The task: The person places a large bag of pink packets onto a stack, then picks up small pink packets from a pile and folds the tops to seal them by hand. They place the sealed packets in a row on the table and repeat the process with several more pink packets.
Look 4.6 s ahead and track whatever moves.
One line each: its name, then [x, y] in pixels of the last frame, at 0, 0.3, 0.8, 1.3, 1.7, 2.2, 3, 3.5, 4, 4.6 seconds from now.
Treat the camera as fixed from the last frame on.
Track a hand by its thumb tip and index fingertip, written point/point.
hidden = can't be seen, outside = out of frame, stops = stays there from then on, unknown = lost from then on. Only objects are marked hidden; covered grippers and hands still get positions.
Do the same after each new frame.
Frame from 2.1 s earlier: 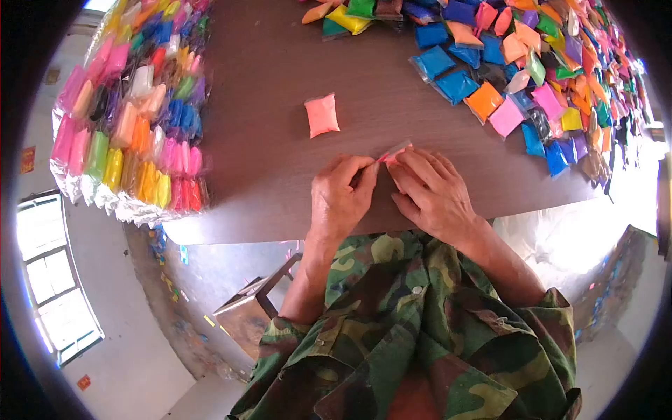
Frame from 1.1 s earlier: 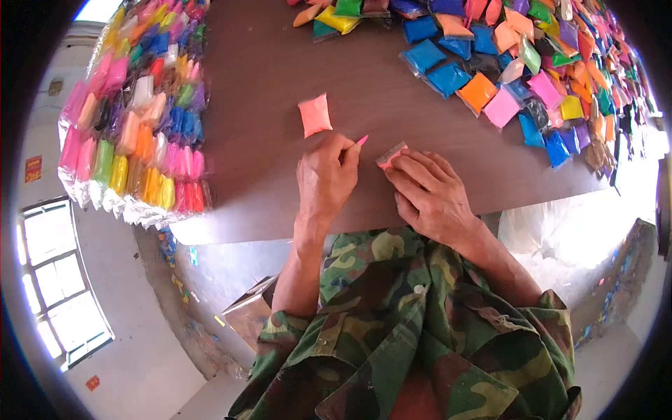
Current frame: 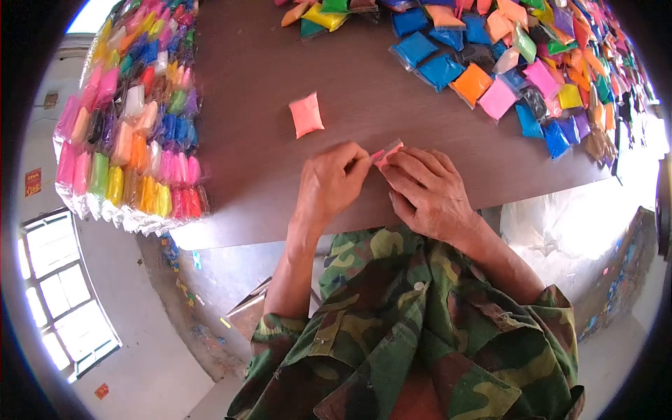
thin pink pointed tool: [377, 155] [360, 157] [370, 155] [376, 161] [376, 159] [376, 156] [377, 162] [377, 153] [382, 162] [379, 162]
left hand: [365, 159]/[361, 161] [350, 159]/[346, 162] [359, 162]/[357, 163] [370, 179]/[365, 178] [366, 180]/[367, 177] [365, 174]/[362, 177] [360, 181]/[363, 178] [362, 172]/[363, 172] [363, 179]/[366, 176] [360, 184]/[365, 179]

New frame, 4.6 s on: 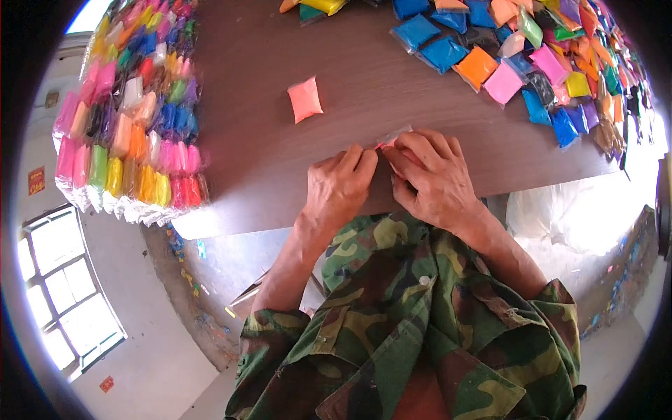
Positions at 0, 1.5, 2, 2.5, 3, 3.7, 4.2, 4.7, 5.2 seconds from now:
thin pink pointed tool: [380, 147] [362, 148] [367, 138] [360, 148] [367, 152] [374, 132] [385, 129] [364, 139] [346, 148]
left hand: [361, 169]/[365, 164] [355, 156]/[351, 160] [362, 147]/[358, 152] [356, 157]/[351, 163] [362, 162]/[358, 170] [367, 140]/[362, 141] [376, 134]/[370, 140] [390, 143]/[382, 149] [344, 157]/[337, 158]
right hand: [400, 178]/[392, 152] [402, 186]/[388, 153] [411, 179]/[397, 155] [405, 168]/[401, 155] [399, 169]/[402, 157] [414, 167]/[400, 152] [417, 170]/[403, 155] [417, 171]/[405, 158] [403, 181]/[399, 157]

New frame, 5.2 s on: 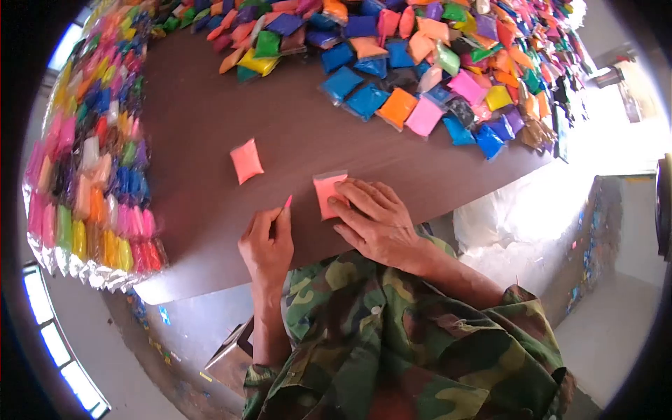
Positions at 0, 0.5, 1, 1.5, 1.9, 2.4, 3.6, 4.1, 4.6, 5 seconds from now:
small salmon-pink packet: [331, 193] [331, 196] [331, 196] [281, 146] [273, 146] stops
small salmon-pink packet: hidden hidden hidden hidden hidden hidden [394, 154] [358, 185] [356, 180] [351, 188]
thin pink pointed tool: [288, 203] [316, 181] [310, 171] [231, 214] stops
left hand: [287, 211]/[282, 213] [309, 188]/[307, 191] [302, 177]/[299, 179] [230, 221]/[227, 226] [230, 220]/[229, 223] [229, 220]/[228, 224] [229, 218]/[227, 220] [231, 220]/[228, 224] stops
right hand: [344, 225]/[336, 204] [355, 226]/[343, 213] [357, 218]/[344, 212] [298, 167]/[288, 161] [290, 166]/[278, 160] [456, 114]/[454, 107] [404, 152]/[406, 158] [375, 204]/[367, 174] [353, 231]/[350, 180] [358, 226]/[358, 173]

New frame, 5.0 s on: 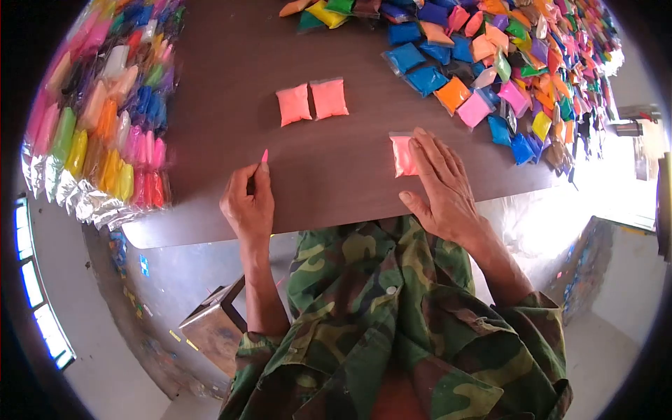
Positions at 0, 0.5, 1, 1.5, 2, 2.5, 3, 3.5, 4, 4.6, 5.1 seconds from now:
small salmon-pink packet: [404, 154] [405, 152] [413, 162] [408, 157] [414, 159] [411, 158] [409, 157] [413, 154] [417, 155] [419, 158] [414, 153]
thin pink pointed tool: [265, 156] [265, 155] [265, 155] [264, 155] [370, 172] [370, 155] [381, 151] [399, 145] [417, 137] [428, 138] [395, 129]
left hand: [262, 166]/[258, 170] [263, 162]/[259, 167] [262, 163]/[258, 168] [262, 163]/[258, 168] [364, 181]/[356, 181] [368, 165]/[361, 169] [375, 157]/[371, 156] [391, 148]/[386, 147] [413, 139]/[407, 137] [422, 134]/[415, 134] [388, 129]/[382, 128]
right hand: [402, 194]/[414, 141] [394, 206]/[404, 159] [407, 194]/[423, 146] [392, 207]/[412, 150] [412, 203]/[421, 162] [408, 201]/[420, 159] [414, 188]/[418, 160] [420, 183]/[421, 166] stops

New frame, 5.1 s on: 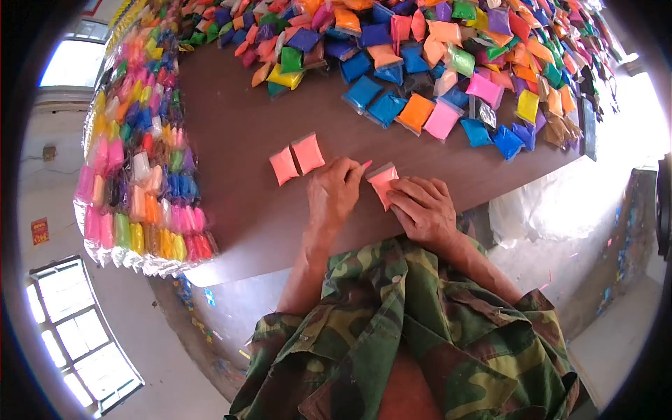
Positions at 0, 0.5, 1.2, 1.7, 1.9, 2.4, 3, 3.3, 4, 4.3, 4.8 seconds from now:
small salmon-pink packet: [384, 185] [384, 185] [385, 173] [386, 170] [384, 169] [385, 170] [385, 171] [384, 172] [383, 171] [391, 168] [388, 168]
thin pink pointed tool: [366, 165] [359, 169] [370, 182] [384, 167] [368, 153] [377, 145] [371, 155] [368, 160] [368, 158] [391, 160] hidden
left hand: [360, 168]/[355, 167] [355, 173]/[349, 176] [366, 187]/[360, 188] [377, 170]/[373, 171] [364, 158]/[360, 160] [373, 148]/[366, 149] [376, 174]/[370, 175] [364, 166]/[359, 167] [362, 161]/[357, 162] [388, 162]/[379, 164] [382, 152]/[375, 155]
right hand: [397, 208]/[393, 196] [395, 209]/[391, 195] [407, 180]/[410, 171] [398, 189]/[396, 182] stops

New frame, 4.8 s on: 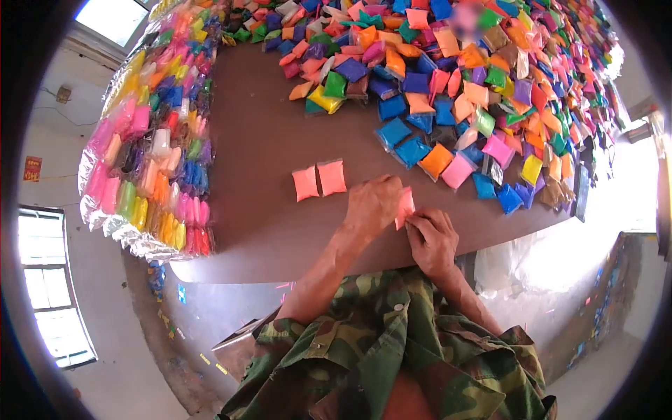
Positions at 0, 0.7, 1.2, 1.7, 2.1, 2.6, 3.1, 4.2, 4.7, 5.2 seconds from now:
small salmon-pink packet: [405, 206] [399, 205] [398, 207] [397, 215] [397, 214] [397, 215] [396, 218] [359, 168] stops
left hand: [403, 190]/[395, 191] [392, 216]/[391, 215] [381, 231]/[385, 228] [380, 232]/[387, 229] [387, 242]/[391, 238] [381, 236]/[388, 231] [379, 235]/[385, 232] [303, 229]/[299, 227] stops
right hand: [410, 226]/[412, 219] [414, 213]/[408, 204] [414, 211]/[406, 200] [410, 214]/[405, 206] [410, 215]/[405, 205] [408, 215]/[406, 209] [403, 217]/[405, 209] [363, 165]/[365, 161] [366, 152]/[366, 148] [381, 61]/[375, 53]

